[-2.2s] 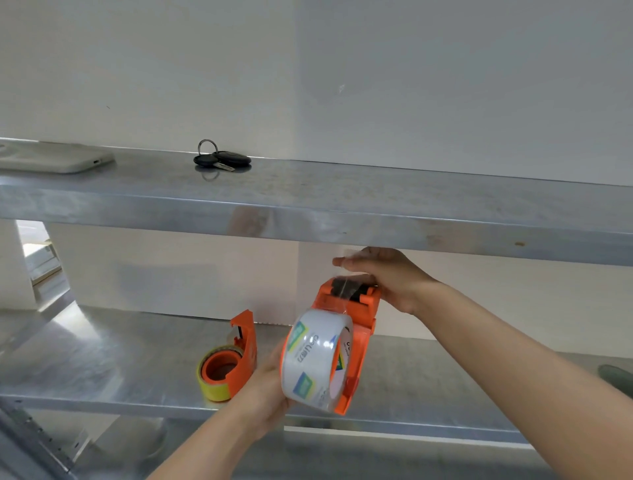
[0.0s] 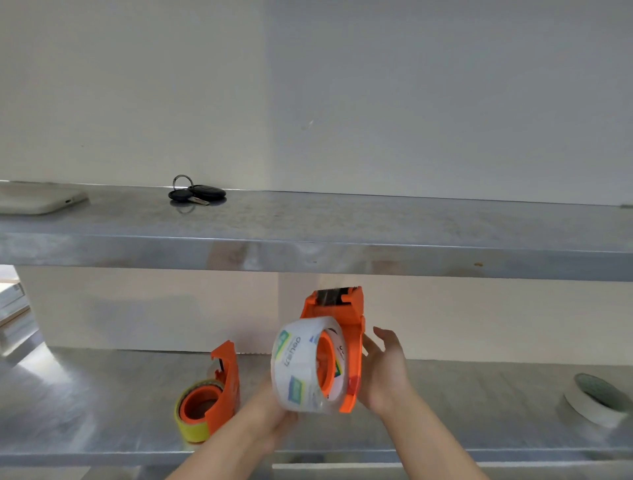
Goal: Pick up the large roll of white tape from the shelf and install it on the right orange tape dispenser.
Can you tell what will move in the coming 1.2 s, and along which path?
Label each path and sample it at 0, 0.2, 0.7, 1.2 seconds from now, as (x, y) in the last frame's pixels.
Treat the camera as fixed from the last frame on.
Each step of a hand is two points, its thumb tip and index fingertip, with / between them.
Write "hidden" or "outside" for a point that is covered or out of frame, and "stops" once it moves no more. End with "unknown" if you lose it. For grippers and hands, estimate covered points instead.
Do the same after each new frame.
orange tape dispenser with large white tape roll: (320, 352) (312, 339) (315, 358) (316, 384)
left hand: (315, 361)/(327, 359) (318, 352)/(331, 346) (289, 367)/(299, 368) (297, 382)/(293, 370)
right hand: (366, 330)/(345, 331) (340, 353)/(318, 347) (327, 377)/(317, 356) (324, 386)/(327, 375)

